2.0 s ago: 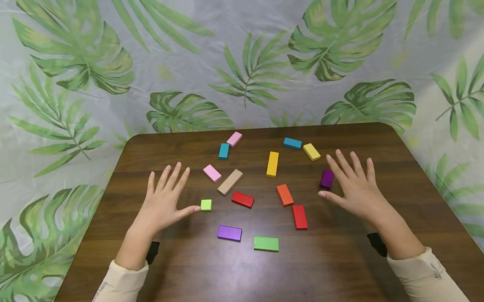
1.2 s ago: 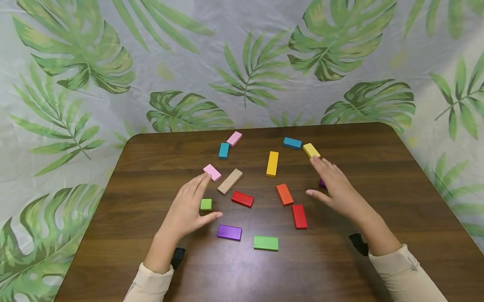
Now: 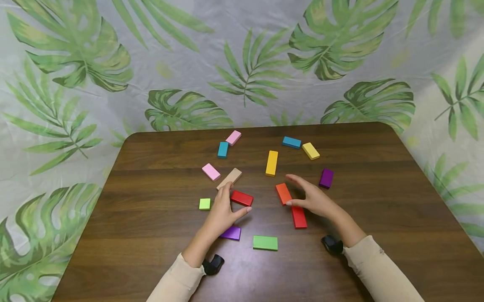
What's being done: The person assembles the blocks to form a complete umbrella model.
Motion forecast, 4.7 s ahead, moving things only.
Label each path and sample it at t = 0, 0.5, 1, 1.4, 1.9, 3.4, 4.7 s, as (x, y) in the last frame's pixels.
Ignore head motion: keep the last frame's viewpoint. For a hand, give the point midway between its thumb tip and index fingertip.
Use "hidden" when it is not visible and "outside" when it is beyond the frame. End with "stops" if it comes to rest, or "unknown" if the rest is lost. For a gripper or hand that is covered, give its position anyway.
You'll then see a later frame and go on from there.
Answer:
red block: (242, 198) (243, 198) (245, 198) (247, 198) (253, 196) hidden (263, 195)
orange block: (284, 194) (284, 194) (284, 194) (284, 194) (283, 195) (276, 207) (267, 217)
right hand: (289, 188) (288, 190) (287, 191) (288, 192) (286, 193) (278, 206) (270, 218)

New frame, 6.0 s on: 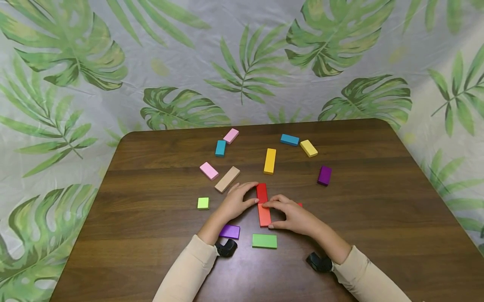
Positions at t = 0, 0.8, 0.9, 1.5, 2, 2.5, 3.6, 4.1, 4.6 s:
right hand: (269, 216) (268, 215) (268, 215) (268, 214) (268, 214) (270, 211) (273, 242) (273, 245) (267, 243)

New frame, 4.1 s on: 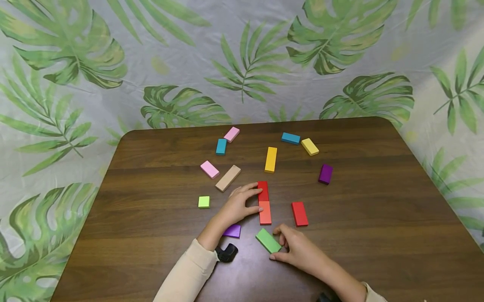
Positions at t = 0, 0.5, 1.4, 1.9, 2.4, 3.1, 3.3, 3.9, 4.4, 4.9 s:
right hand: (274, 244) (268, 242) (270, 240) (271, 237) (270, 239) (271, 229) stops

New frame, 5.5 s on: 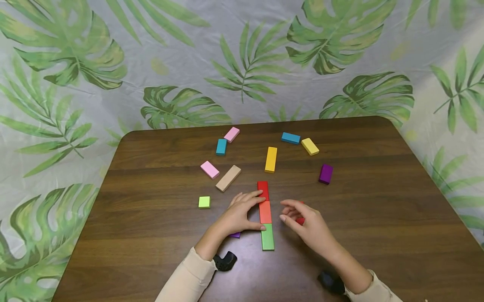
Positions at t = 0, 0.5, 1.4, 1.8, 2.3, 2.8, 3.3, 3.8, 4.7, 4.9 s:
long yellow block: (271, 159) (271, 159) (271, 159) (271, 158) (271, 158) (271, 160) (273, 165) (275, 170) (276, 174) (277, 175)
red block: (300, 220) (300, 220) (300, 220) (300, 220) (300, 220) (299, 209) (303, 208) (306, 208) stops
right hand: (283, 210) (287, 179) (276, 160) (273, 163) (276, 164) (279, 166) (284, 168) (286, 170) (288, 174) (288, 174)

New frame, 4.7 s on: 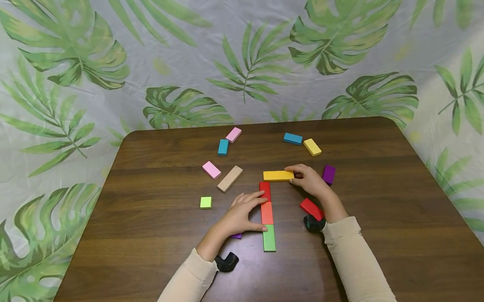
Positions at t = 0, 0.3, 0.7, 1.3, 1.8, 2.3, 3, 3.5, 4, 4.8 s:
long natural wood block: (230, 178) (230, 178) (230, 178) (230, 178) (230, 178) (230, 178) (230, 178) (230, 178) (230, 178) (240, 179)
right hand: (290, 174) (290, 175) (290, 176) (287, 174) (272, 175) (268, 180) stops

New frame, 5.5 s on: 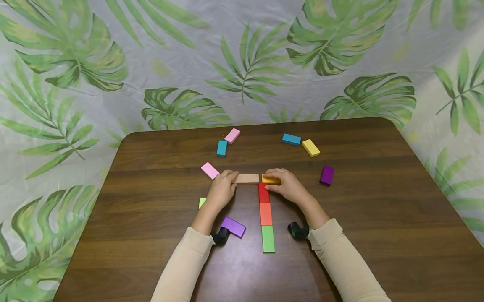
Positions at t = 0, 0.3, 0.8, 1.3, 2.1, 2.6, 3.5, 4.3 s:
pink block: (210, 170) (210, 170) (210, 170) (210, 170) (210, 170) (211, 171) (214, 173) (226, 174)
left hand: (240, 177) (242, 177) (244, 178) (244, 178) (234, 177) (213, 171) (217, 174) (228, 173)

